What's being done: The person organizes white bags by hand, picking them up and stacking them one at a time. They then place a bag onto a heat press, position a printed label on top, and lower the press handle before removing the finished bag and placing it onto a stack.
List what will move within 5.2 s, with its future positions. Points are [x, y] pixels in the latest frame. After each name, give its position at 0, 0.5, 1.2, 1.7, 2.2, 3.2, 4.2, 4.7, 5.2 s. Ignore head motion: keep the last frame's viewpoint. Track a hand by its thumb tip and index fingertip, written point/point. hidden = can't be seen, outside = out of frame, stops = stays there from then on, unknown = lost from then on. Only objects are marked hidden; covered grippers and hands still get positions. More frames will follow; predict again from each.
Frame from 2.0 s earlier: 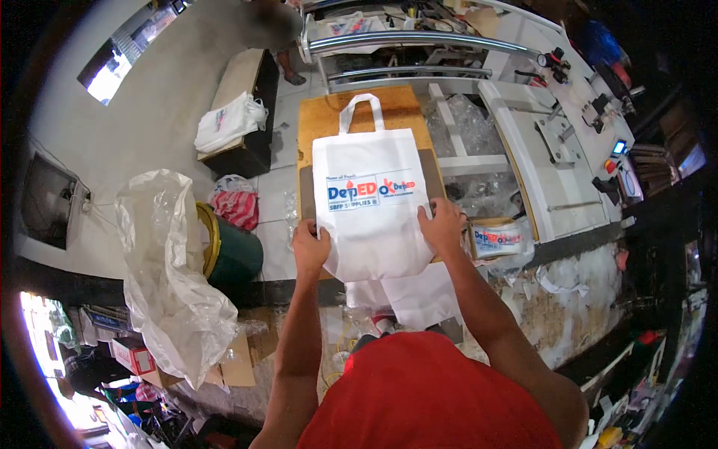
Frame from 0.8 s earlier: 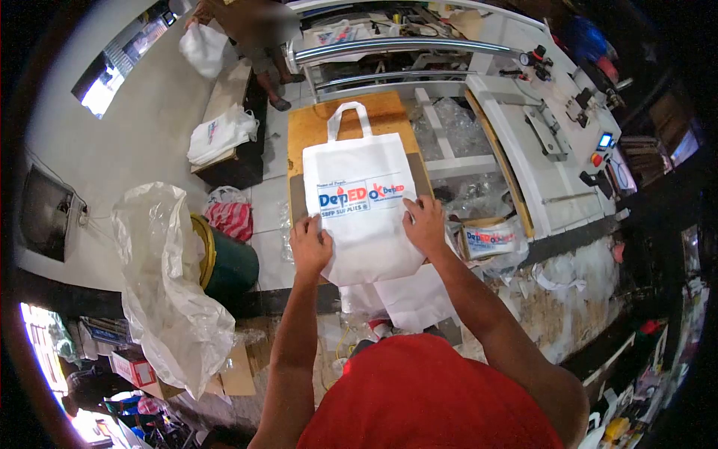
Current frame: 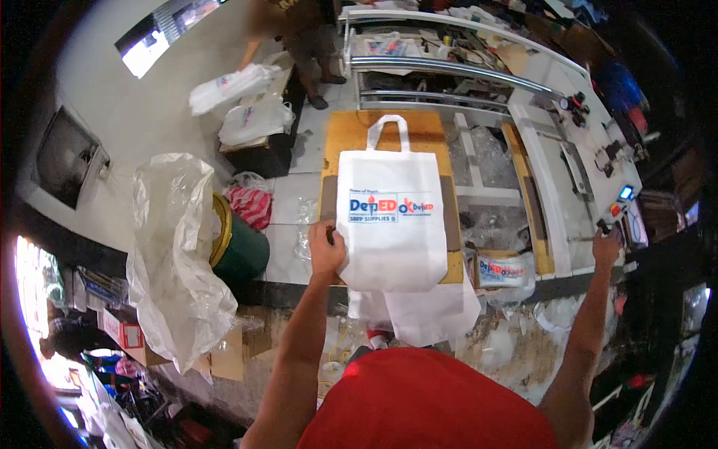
heat press head with control panel: [583, 174] [582, 175] [534, 177] [452, 173] [521, 163] stops
white tote bag: [432, 312] [432, 312] [432, 312] [432, 312] [432, 312] [426, 285] [659, 212] [557, 211] [561, 215]
left hand: [334, 231]/[330, 220] [334, 230]/[333, 226] [336, 231]/[334, 226] [320, 230]/[321, 225] [313, 378]/[307, 375] [418, 422]/[404, 421] [688, 224]/[691, 199] [552, 239]/[549, 220] [552, 243]/[550, 227]
right hand: [601, 227]/[613, 223] [596, 222]/[601, 217] [536, 226]/[547, 225] [443, 235]/[453, 227] [503, 272]/[509, 263] [475, 291]/[475, 283] [690, 214]/[687, 204] [590, 226]/[589, 218] [595, 231]/[595, 225]

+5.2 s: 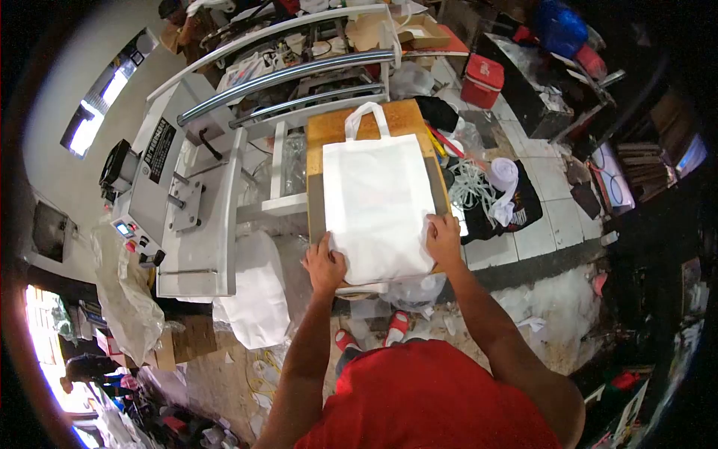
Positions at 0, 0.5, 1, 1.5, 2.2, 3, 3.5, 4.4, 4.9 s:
heat press head with control panel: [171, 202] [171, 202] [171, 202] [171, 202] [171, 202] [171, 202] [171, 202] [171, 202] [162, 217]
printed DepED transfer label: [354, 275] [354, 275] [354, 275] [351, 277] [373, 292] [377, 195] stops
left hand: [333, 251]/[328, 232] [298, 302]/[294, 290] [311, 420]/[310, 418] [300, 403]/[301, 401] [321, 292]/[320, 292] [344, 219]/[339, 202] [345, 220]/[340, 203] [282, 246]/[279, 235] [154, 264]/[144, 258]
right hand: [431, 223]/[430, 214] [470, 258]/[473, 258] [349, 280]/[351, 263] [345, 271]/[344, 262] [403, 277]/[402, 257] [410, 210]/[414, 194] [411, 210]/[414, 193] [446, 206]/[452, 195] [451, 227]/[455, 227]

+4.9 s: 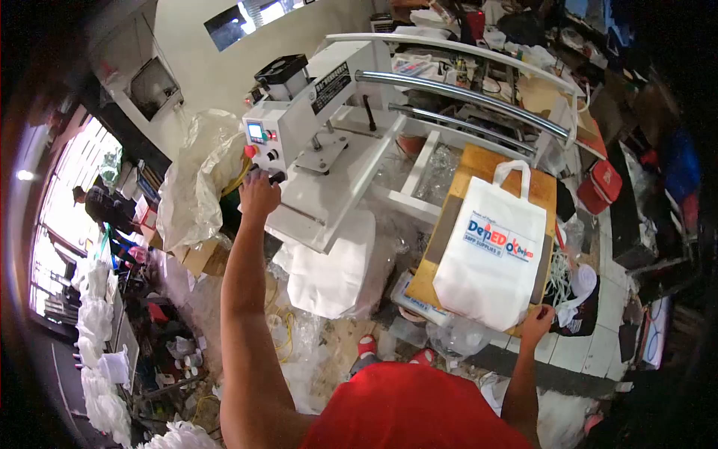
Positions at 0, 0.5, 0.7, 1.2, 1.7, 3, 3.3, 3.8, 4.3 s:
heat press head with control panel: [309, 146] [307, 145] [306, 147] [305, 145] [303, 140] [489, 211] [501, 226] [498, 194] [477, 202]
left hand: [271, 181]/[263, 170] [278, 182]/[274, 171] [279, 183]/[275, 171] [279, 184]/[278, 173] [281, 184]/[276, 174] [461, 273]/[470, 259] [371, 319]/[377, 314] [307, 269]/[292, 260] [306, 270]/[290, 259]
right hand: [540, 302]/[541, 304] [539, 302]/[541, 303] [538, 302]/[541, 303] [538, 302]/[541, 304] [538, 301]/[541, 305] [475, 280]/[489, 257] [464, 267]/[483, 260] [504, 266]/[513, 272] [464, 290]/[489, 291]

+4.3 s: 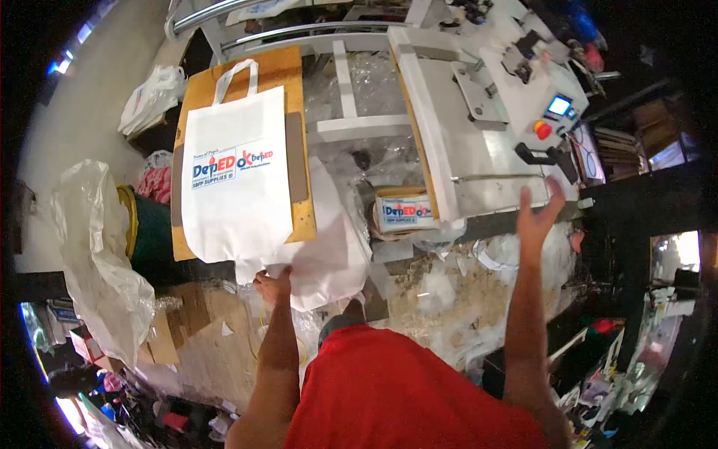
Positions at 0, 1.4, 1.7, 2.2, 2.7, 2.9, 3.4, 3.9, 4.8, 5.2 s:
white tote bag: [260, 271] hidden [226, 151] [238, 176] stops
printed DepED transfer label: [405, 212] [405, 212] [405, 212] [405, 212] [405, 212] [405, 212] [394, 211] [394, 211] [240, 169] [219, 165]

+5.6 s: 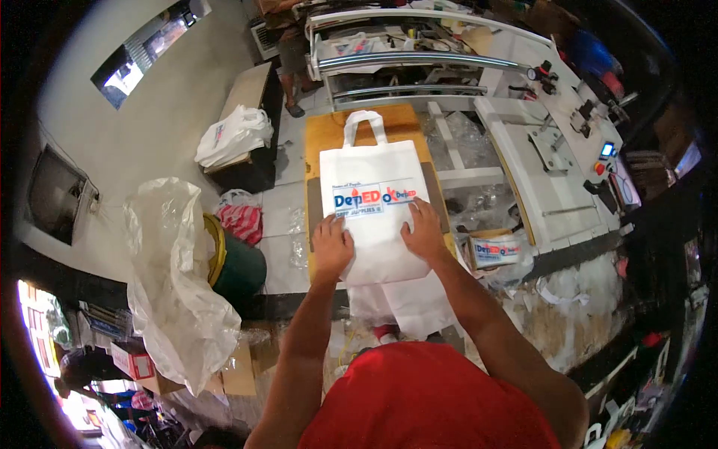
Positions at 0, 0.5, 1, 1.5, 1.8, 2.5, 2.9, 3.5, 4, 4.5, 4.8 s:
heat press head with control panel: [559, 152] [559, 152] [559, 152] [559, 152] [559, 152] [563, 148] [562, 144] [563, 141] [554, 141] [494, 151] [459, 158]
left hand: [346, 231]/[341, 215] [345, 230]/[340, 214] [339, 230]/[336, 222] [626, 389]/[637, 342] [638, 288]/[616, 284] [611, 423]/[598, 437] [363, 211]/[354, 216] [338, 276]/[309, 229] [337, 265]/[320, 240] [323, 261]/[320, 241] [329, 250]/[330, 237]
right hand: [406, 221]/[412, 202] [406, 222]/[414, 200] [482, 221]/[488, 206] [527, 310]/[532, 307] [568, 278]/[571, 276] [589, 183]/[592, 184] [588, 184]/[591, 184] [586, 183]/[590, 184] [576, 187]/[580, 188] [515, 198]/[524, 194] [473, 210]/[476, 202]

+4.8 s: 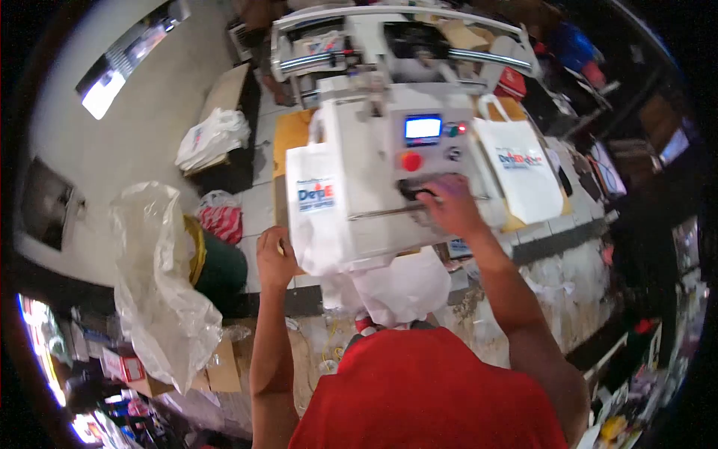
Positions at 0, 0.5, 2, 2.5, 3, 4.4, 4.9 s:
heat press head with control panel: [409, 146] [336, 163] [325, 206] stops
white tote bag: [404, 287] [404, 287] [466, 314] [626, 137] [511, 172] stops
left hand: [289, 241]/[289, 228] [384, 204]/[372, 187] [450, 350]/[441, 342] [670, 182]/[684, 165] [512, 186]/[507, 173] [457, 230]/[451, 225] [452, 229]/[448, 228]
right hand: [422, 196]/[426, 187] [453, 199]/[451, 187] [515, 297]/[503, 286] [670, 172]/[678, 162] [555, 184]/[554, 176] stops

